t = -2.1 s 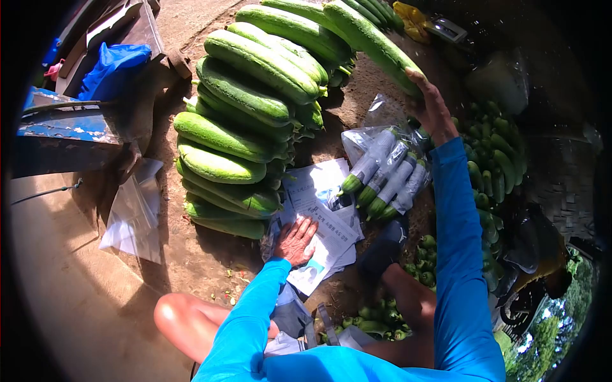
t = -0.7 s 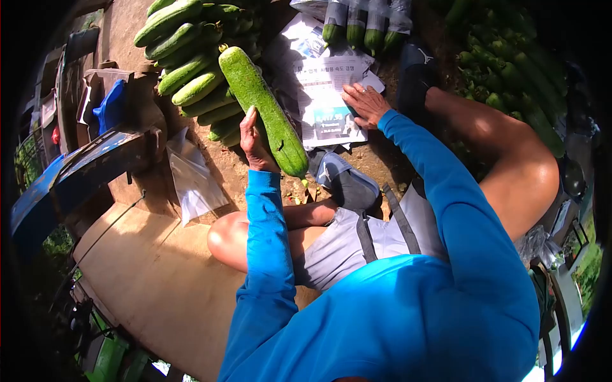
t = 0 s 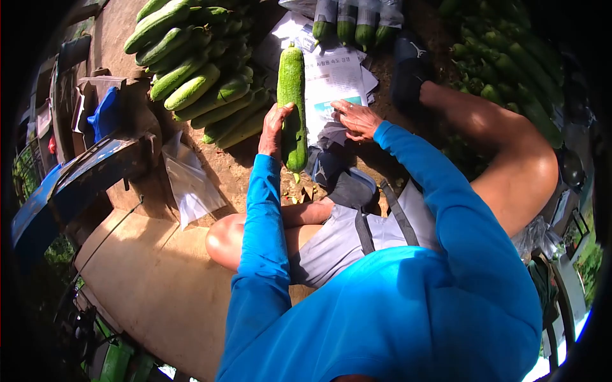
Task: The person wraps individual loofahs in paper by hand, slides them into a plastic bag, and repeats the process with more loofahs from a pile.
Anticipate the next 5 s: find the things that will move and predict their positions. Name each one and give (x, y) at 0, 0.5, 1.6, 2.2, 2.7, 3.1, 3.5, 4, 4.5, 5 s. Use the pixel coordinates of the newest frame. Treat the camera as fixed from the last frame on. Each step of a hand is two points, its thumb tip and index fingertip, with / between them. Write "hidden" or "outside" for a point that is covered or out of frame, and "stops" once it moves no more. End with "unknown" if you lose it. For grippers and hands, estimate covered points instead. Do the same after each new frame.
green loofah with dark blemish: (292, 107) (347, 105) (329, 107) (316, 97) (317, 85) (310, 83) (335, 102) (349, 82) (296, 43) outside
printed paper sheet with teal picture: (333, 88) (334, 88) (323, 87) (316, 86) (321, 84) (314, 86) (348, 104) (358, 84) (297, 40) outside
clear plastic bag: (352, 10) (352, 10) (352, 10) (352, 10) (352, 10) (352, 10) (352, 10) (352, 10) outside outside
left hand: (287, 102)/(293, 103) (337, 117)/(325, 99) (326, 113)/(319, 106) (333, 117)/(317, 91) (328, 101)/(312, 86) (319, 101)/(307, 81) (333, 124)/(326, 84) (344, 111)/(333, 68) (304, 55)/(292, 48) (313, 2)/(304, 2)
right hand: (348, 129)/(339, 113) (354, 138)/(347, 125) (339, 118)/(337, 110) (328, 83)/(333, 77) (337, 106)/(320, 80) (326, 92)/(308, 67) (333, 98)/(336, 104) (345, 64)/(342, 105) outside outside

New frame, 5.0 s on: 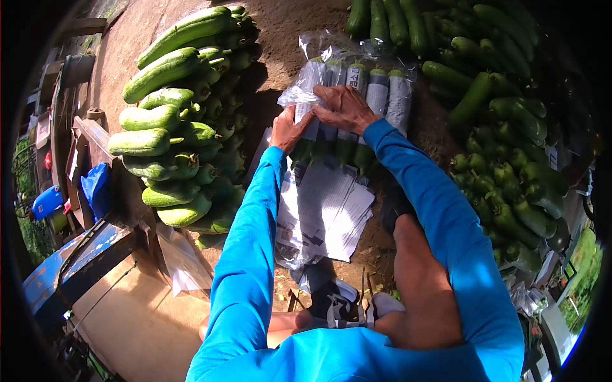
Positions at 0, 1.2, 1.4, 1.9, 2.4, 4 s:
thick pale green loofah: (170, 73) (170, 73) (167, 60) (283, 81) (283, 253) (234, 307)
left hand: (314, 114)/(304, 106) (320, 239)/(301, 221) (322, 244)/(302, 220) (317, 232)/(309, 212) (212, 304)/(254, 300) (162, 343)/(180, 352)
right hand: (316, 107)/(323, 96) (164, 85)/(171, 51) (146, 69)/(161, 57) (318, 121)/(310, 131) (300, 357)/(310, 324) outside/(178, 366)

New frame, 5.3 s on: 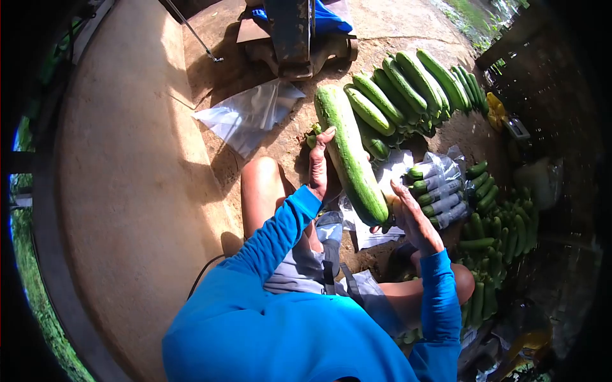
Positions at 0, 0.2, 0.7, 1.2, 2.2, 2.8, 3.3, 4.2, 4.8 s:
thick pale green loofah: (350, 155) (307, 123) (229, 156) (261, 165) stops
long green loofah: (443, 79) (443, 79) (443, 79) (443, 79) (441, 77) (460, 80) (482, 118) (221, 147) (251, 158)
left hand: (328, 128)/(356, 132) (285, 104)/(297, 99) (232, 140)/(223, 148) (226, 135)/(225, 138) outside outside outside (223, 137)/(220, 144) (232, 139)/(232, 143)
right hand: (405, 205)/(396, 180) (388, 212)/(389, 205) (406, 230)/(415, 221) (401, 231)/(411, 223) (457, 94)/(470, 90) (468, 91)/(463, 94) (497, 145)/(487, 144) (412, 216)/(411, 212) (434, 244)/(431, 243)

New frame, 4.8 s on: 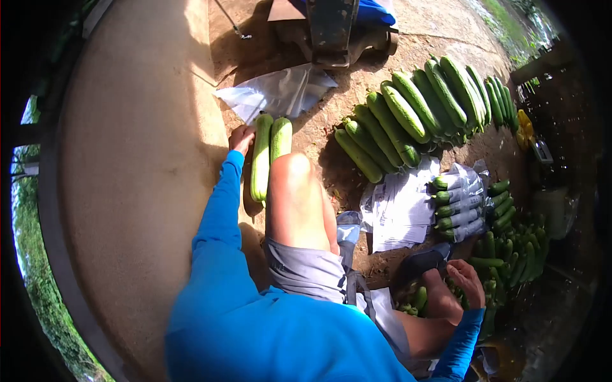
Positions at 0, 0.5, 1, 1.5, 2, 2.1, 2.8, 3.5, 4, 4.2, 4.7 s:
curved green loofah: (479, 94) (479, 94) (479, 94) (480, 93) (489, 95) (494, 96) (462, 211) (393, 178) (407, 175) (407, 176) (410, 182)
left hand: (255, 125)/(255, 128) outside outside outside outside outside (453, 157)/(474, 134) (384, 190)/(380, 174) (399, 188)/(394, 173) (399, 188)/(392, 174) (402, 194)/(394, 180)
right hand: (451, 266)/(448, 264) (469, 238)/(466, 236) (488, 114)/(493, 119) (485, 107)/(481, 98) (493, 98)/(491, 102) (502, 104)/(497, 105) (481, 225)/(465, 228) (401, 229)/(417, 218) (391, 228)/(405, 214) (384, 233)/(398, 219) (378, 244)/(391, 228)

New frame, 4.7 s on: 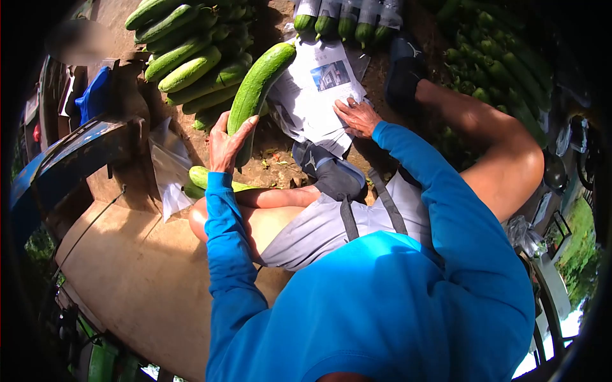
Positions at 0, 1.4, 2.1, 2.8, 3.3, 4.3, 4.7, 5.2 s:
clear plastic bag: (352, 10) (352, 10) (352, 10) (352, 10) (352, 10) (352, 10) (352, 10) outside
curved green loofah: (251, 94) (343, 101) (336, 106) (329, 90) (329, 71) (365, 65) (327, 45) (353, 36)
printed paper sheet with blue photo: (327, 84) (330, 80) (333, 85) (324, 77) (328, 76) (379, 79) (326, 62) (349, 46)
left hand: (255, 116)/(244, 113) (334, 114)/(320, 102) (319, 92)/(307, 101) (333, 114)/(328, 79) (329, 85)/(319, 59) (335, 69)/(344, 36) (329, 72)/(309, 51) (355, 39)/(349, 38)
right hand: (348, 126)/(335, 104) (357, 129)/(348, 117) (350, 111)/(350, 105) (342, 78)/(342, 69) (338, 85)/(329, 60) (362, 41)/(341, 63) (349, 14)/(349, 6) (379, 2)/outside

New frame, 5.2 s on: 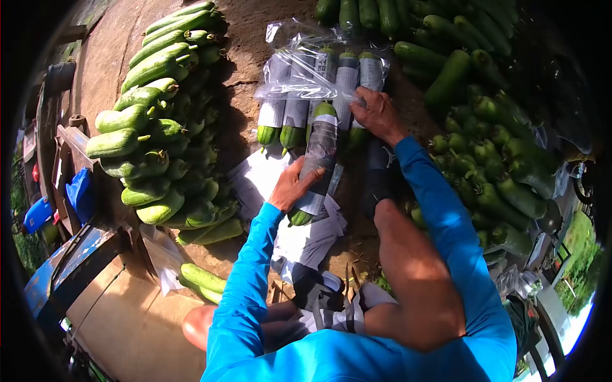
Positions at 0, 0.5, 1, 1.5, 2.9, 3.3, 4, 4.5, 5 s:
clear plastic bag: (325, 73) (326, 71) (330, 74) (327, 73) (170, 121) stops
curved green loofah: (318, 162) (346, 115) (371, 96) (386, 87) hidden hidden (378, 115) stops
printed paper sheet with blue photo: (318, 162) (346, 118) (371, 98) (386, 87) hidden hidden (377, 114) stops
slender green loofah: hidden hidden hidden hidden (140, 57) (140, 57) (132, 59) (240, 152) (249, 234)
left hand: (320, 168)/(316, 158) (348, 107)/(339, 102) (374, 103)/(368, 90) (394, 111)/(378, 87) (273, 179)/(261, 174) (272, 179)/(261, 173) (274, 178)/(261, 174) (276, 174)/(270, 166) (233, 222)/(252, 211)
right hand: (350, 103)/(355, 96) (359, 110)/(362, 95) (369, 121)/(376, 109) (390, 107)/(383, 90) (149, 79)/(160, 49) (153, 55)/(172, 40) (139, 38)/(149, 39) (291, 178)/(293, 163) (288, 255)/(302, 242)

